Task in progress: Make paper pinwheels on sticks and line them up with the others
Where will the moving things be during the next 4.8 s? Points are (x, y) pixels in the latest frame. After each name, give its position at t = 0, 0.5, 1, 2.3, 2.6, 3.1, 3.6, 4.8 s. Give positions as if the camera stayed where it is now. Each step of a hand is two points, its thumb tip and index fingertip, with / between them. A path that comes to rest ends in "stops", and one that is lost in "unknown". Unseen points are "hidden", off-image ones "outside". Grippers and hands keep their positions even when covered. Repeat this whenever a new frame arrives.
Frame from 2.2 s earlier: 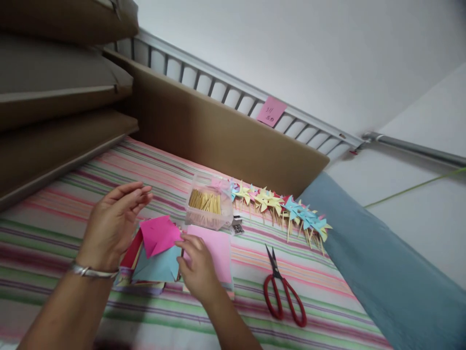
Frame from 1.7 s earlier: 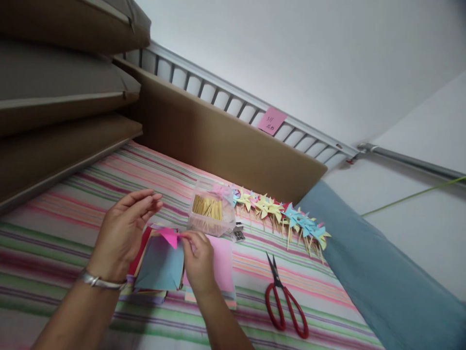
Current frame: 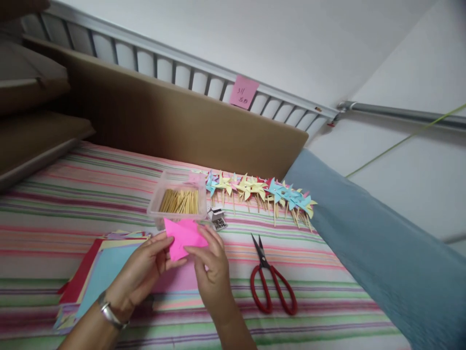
bright pink paper square: (184, 237) (200, 247) (196, 252) (182, 239) (183, 241) (196, 228) (183, 230) (177, 237)
left hand: (178, 239)/(176, 236) (189, 249)/(187, 256) (191, 251)/(184, 264) (181, 240)/(181, 250) (181, 237)/(185, 241) (186, 242)/(184, 243) (181, 239)/(180, 242) (184, 241)/(181, 241)
right hand: (198, 254)/(183, 249) (211, 241)/(206, 238) (205, 245)/(203, 246) (203, 244)/(201, 250) (203, 243)/(202, 249) (211, 239)/(211, 238) (212, 236)/(207, 232) (183, 262)/(170, 255)

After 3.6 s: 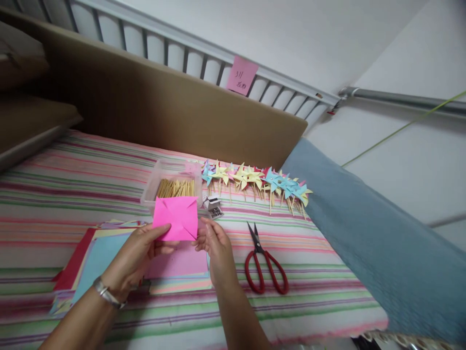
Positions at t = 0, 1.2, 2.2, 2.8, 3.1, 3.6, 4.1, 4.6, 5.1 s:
bright pink paper square: (175, 218) (172, 224) (173, 222) (179, 226) (181, 232) (181, 232) (181, 232) (183, 241) (188, 240)
left hand: (175, 227)/(173, 230) (178, 229)/(175, 229) (174, 225)/(173, 227) (181, 233)/(179, 236) (185, 236)/(185, 241) (186, 237)/(187, 243) (189, 240)/(191, 231) (186, 243)/(189, 229) (189, 241)/(190, 240)
right hand: (206, 224)/(201, 220) (177, 249)/(164, 243) (174, 248)/(168, 249) (185, 239)/(182, 246) (190, 237)/(187, 244) (190, 236)/(188, 242) (190, 236)/(188, 242) (191, 240)/(196, 215) (190, 241)/(197, 217)

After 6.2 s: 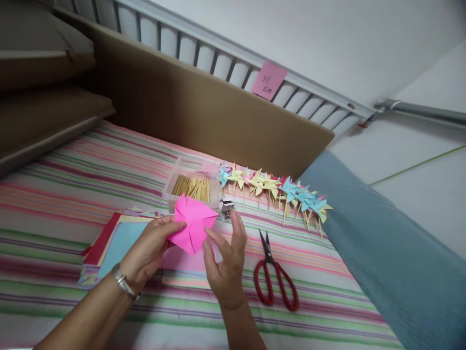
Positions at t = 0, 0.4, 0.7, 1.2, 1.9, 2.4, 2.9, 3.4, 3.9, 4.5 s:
bright pink paper square: (191, 224) (190, 222) (197, 225) (204, 227) (203, 233) (206, 254) (211, 239) (201, 236) (181, 224) (188, 230)
left hand: (190, 223)/(188, 226) (190, 221)/(189, 223) (196, 230)/(195, 232) (201, 236)/(198, 241) (202, 238)/(198, 241) (203, 257)/(199, 259) (213, 240)/(213, 235) (204, 236)/(200, 236) (184, 221)/(181, 219) (193, 229)/(191, 228)
right hand: (213, 242)/(204, 230) (203, 247)/(190, 247) (203, 244)/(196, 245) (207, 239)/(204, 243) (208, 239)/(210, 230) (206, 254)/(208, 223) (213, 236)/(218, 222) (215, 234)/(223, 216) (198, 250)/(186, 236) (198, 244)/(196, 245)

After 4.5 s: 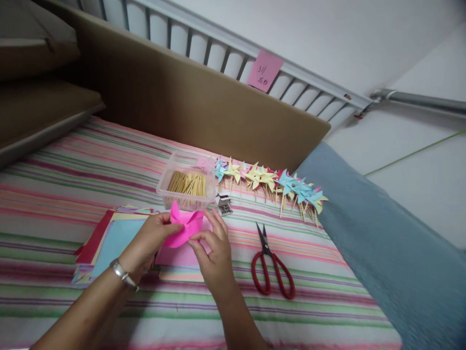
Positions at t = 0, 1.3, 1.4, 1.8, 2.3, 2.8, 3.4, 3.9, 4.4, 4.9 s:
bright pink paper square: (183, 226) (191, 231) (191, 232) (193, 232) (194, 231) (199, 242) (206, 236) (200, 235) (195, 235) (174, 219)
left hand: (188, 225)/(187, 224) (196, 233)/(193, 235) (196, 234)/(194, 236) (195, 236)/(194, 237) (198, 235)/(195, 239) (198, 247)/(194, 249) (205, 230)/(202, 216) (205, 233)/(204, 228) (200, 230)/(200, 229) (178, 215)/(173, 217)
right hand: (194, 239)/(191, 241) (197, 238)/(196, 241) (198, 237)/(196, 241) (201, 236)/(197, 240) (201, 236)/(198, 239) (204, 246)/(200, 223) (210, 233)/(214, 216) (205, 232)/(210, 215) (204, 233)/(209, 217) (201, 240)/(198, 221)

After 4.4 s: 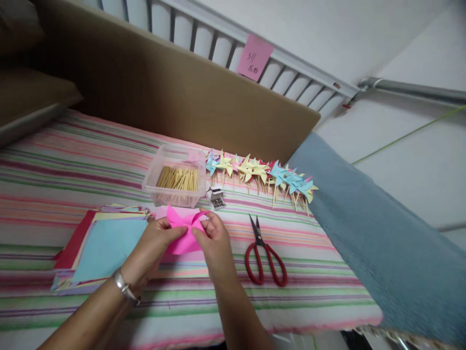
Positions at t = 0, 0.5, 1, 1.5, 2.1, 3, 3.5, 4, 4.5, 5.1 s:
bright pink paper square: (185, 230) (161, 215) (162, 223) (162, 232) (173, 230) (178, 231) (178, 232) (179, 233) (174, 225) (179, 231)
left hand: (190, 226)/(190, 224) (165, 211)/(159, 214) (168, 218)/(165, 217) (168, 231)/(167, 228) (175, 233)/(173, 235) (184, 232)/(188, 226) (185, 234)/(185, 229) (186, 235)/(191, 224) (180, 224)/(176, 230) (187, 229)/(183, 231)
right hand: (194, 228)/(199, 211) (191, 236)/(187, 216) (187, 241)/(175, 240) (173, 241)/(168, 244) (182, 234)/(182, 240) (185, 233)/(187, 240) (186, 234)/(188, 241) (188, 234)/(189, 239) (202, 223)/(198, 223) (184, 234)/(187, 236)

